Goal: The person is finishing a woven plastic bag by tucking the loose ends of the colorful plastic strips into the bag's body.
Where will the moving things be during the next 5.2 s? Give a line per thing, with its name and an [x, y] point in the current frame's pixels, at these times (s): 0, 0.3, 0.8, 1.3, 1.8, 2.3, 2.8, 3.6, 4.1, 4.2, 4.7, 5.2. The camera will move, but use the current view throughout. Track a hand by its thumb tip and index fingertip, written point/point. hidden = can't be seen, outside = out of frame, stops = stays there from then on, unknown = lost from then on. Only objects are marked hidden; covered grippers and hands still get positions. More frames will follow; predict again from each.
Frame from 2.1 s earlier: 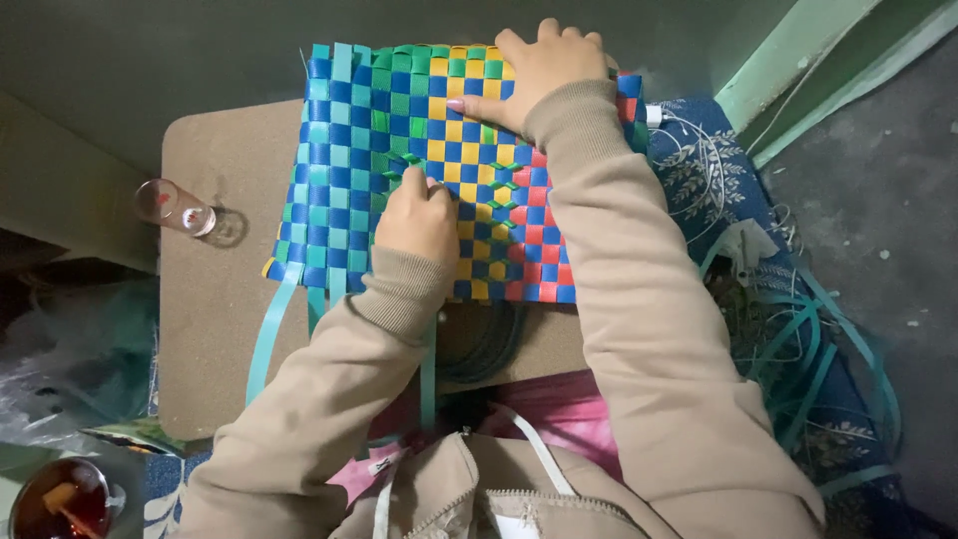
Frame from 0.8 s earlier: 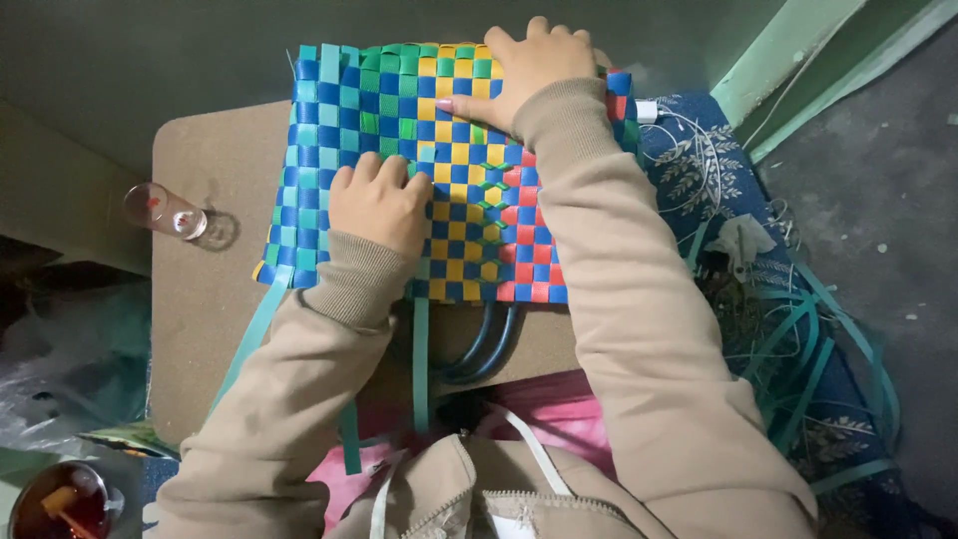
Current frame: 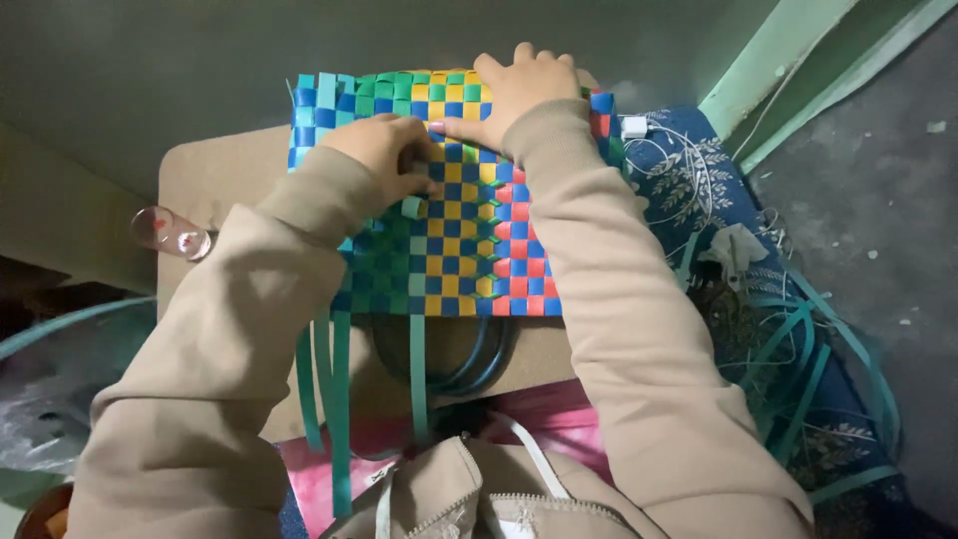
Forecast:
turquoise plastic strip: [415, 204] [415, 206] [415, 202] [418, 199] [419, 153] [414, 123] [416, 101] [429, 163] [417, 147] [418, 145] [416, 151] [421, 164]
left hand: [439, 186]/[431, 154] [445, 188]/[433, 147] [439, 164]/[431, 153] [446, 148]/[430, 137] [421, 105]/[417, 107] [421, 53]/[416, 56] [431, 28]/outside [437, 188]/[427, 164] [392, 162]/[406, 140] [395, 167]/[405, 139] [396, 175]/[406, 147] [414, 172]/[406, 164]

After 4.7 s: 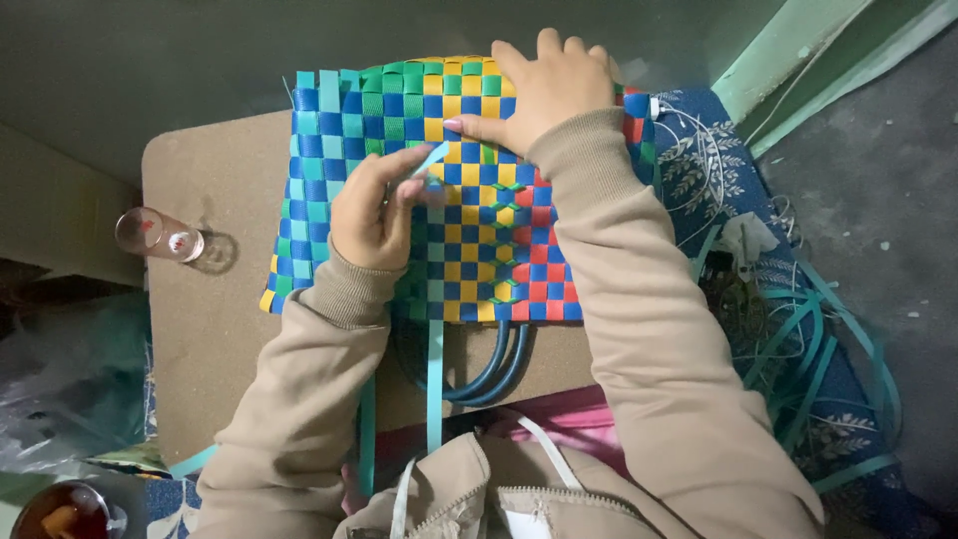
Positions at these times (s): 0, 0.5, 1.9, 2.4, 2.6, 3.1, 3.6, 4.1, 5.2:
turquoise plastic strip: [434, 157] [436, 166] [438, 169] [439, 169] [441, 170] [435, 177] [435, 179] [436, 147] [441, 177]
left hand: [413, 184]/[422, 152] [428, 176]/[419, 166] [443, 169]/[426, 199] [443, 166]/[431, 193] [444, 166]/[429, 181] [434, 194]/[414, 162] [438, 196]/[429, 192] [436, 173]/[440, 189] [451, 135]/[430, 134]
right hand: [453, 123]/[501, 46] [451, 120]/[499, 47] [450, 124]/[503, 52] [453, 125]/[503, 51] [456, 123]/[503, 53] [453, 122]/[503, 54] [455, 125]/[504, 55] [452, 128]/[502, 52] [467, 90]/[502, 47]

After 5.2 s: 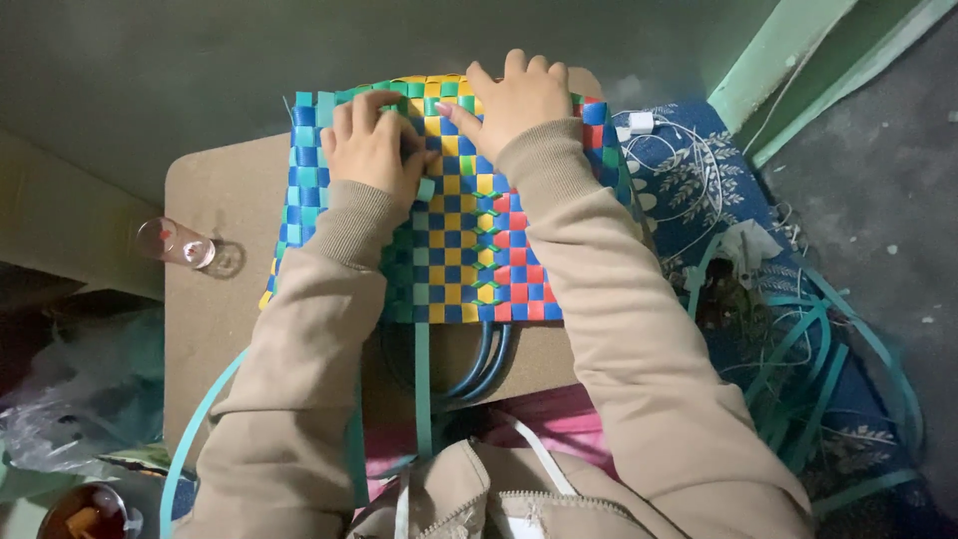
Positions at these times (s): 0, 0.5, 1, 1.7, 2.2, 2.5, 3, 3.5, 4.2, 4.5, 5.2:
turquoise plastic strip: [425, 186] [420, 183] [412, 145] [404, 158] [402, 166] [393, 169] [360, 164] [380, 136] [384, 138] [413, 156] [412, 164]
left hand: [433, 148]/[414, 147] [417, 132]/[409, 144] [416, 146]/[409, 131] [418, 153]/[401, 138] [393, 167]/[417, 147] [399, 157]/[410, 156] [380, 147]/[386, 136] [400, 148]/[396, 167] [404, 154]/[408, 164] [416, 165]/[416, 184] [414, 171]/[422, 167]

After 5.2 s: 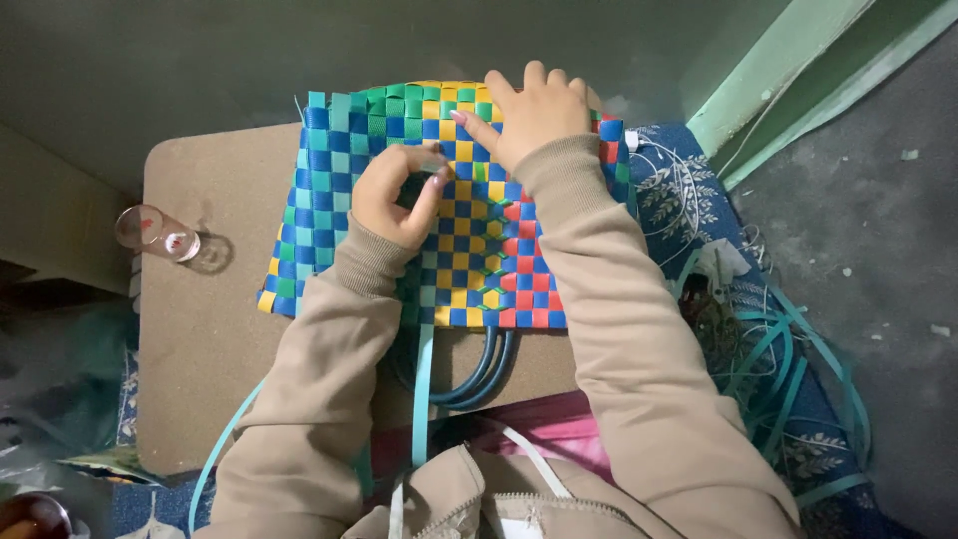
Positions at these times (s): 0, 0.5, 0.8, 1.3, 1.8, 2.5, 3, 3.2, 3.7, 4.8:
multicolored woven plastic bag: [455, 207] [455, 212] [454, 205] [443, 208] [446, 208] [437, 201] [438, 201] [440, 200] [434, 194] [442, 193]
turquoise plastic strip: [436, 166] [413, 138] [409, 136] [409, 98] [402, 98] [410, 98] [411, 99] [417, 94] [396, 104] [402, 127]
left hand: [438, 173]/[444, 170] [415, 163]/[422, 139] [440, 171]/[381, 104] [456, 176]/[380, 104] [444, 203]/[387, 109] [446, 176]/[430, 113] [449, 173]/[436, 115] [451, 179]/[440, 141] [420, 168]/[428, 149] [411, 167]/[406, 144]
right hand: [459, 114]/[495, 80] [431, 151]/[410, 118] [406, 149]/[405, 140] [411, 81]/[426, 112] [403, 75]/[401, 75] [415, 56]/[400, 59] [409, 70]/[399, 55] [410, 69]/[407, 77] [389, 80]/[393, 92] [389, 87]/[395, 72]

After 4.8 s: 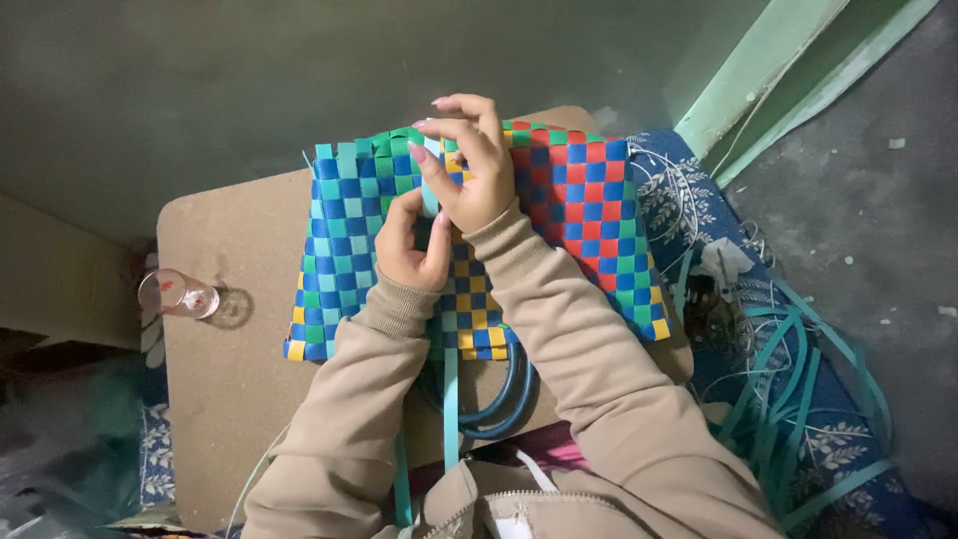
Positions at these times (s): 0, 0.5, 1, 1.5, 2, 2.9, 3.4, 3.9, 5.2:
turquoise plastic strip: [430, 180] [422, 196] [410, 194] [416, 189] [422, 189] [433, 188] [443, 181] stops
left hand: [439, 216]/[431, 193] [439, 214]/[416, 175] [420, 209]/[400, 175] [410, 207]/[397, 175] [418, 201]/[414, 178] [418, 209]/[419, 179] [431, 199]/[434, 181] [440, 196]/[440, 175] [448, 197]/[432, 183]
right hand: [418, 145]/[422, 130] [413, 162]/[414, 160] [415, 157]/[425, 180] [418, 159]/[428, 184] [420, 165]/[441, 200] [469, 118]/[473, 120] [471, 119]/[475, 121] [472, 119]/[476, 124] [471, 121]/[480, 128]

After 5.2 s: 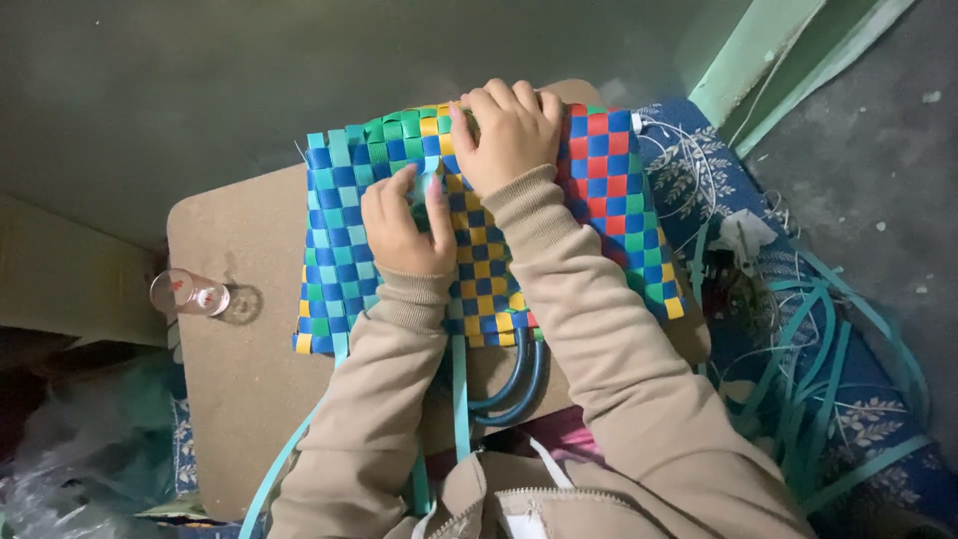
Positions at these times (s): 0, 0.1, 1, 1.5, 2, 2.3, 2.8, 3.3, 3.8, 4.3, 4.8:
turquoise plastic strip: [431, 168] [432, 168] [433, 171] [432, 163] [432, 161] [431, 160] [432, 143] [434, 135] [432, 116] [432, 120] [427, 99]
left hand: [433, 184]/[416, 170] [434, 183]/[428, 164] [436, 184]/[434, 202] [433, 165]/[431, 180] [444, 177]/[439, 161] [446, 179]/[440, 164] [449, 181]/[433, 147] [445, 183]/[441, 150] [440, 188]/[436, 155] [447, 186]/[440, 150] [445, 186]/[451, 169]
right hand: [455, 103]/[467, 110] [457, 103]/[468, 111] [456, 105]/[467, 114] [453, 105]/[470, 115] [427, 127]/[432, 104] [426, 131]/[427, 120] [433, 123]/[437, 133] [444, 101]/[443, 114] [423, 116]/[444, 122] [446, 104]/[431, 101] [418, 114]/[435, 98]

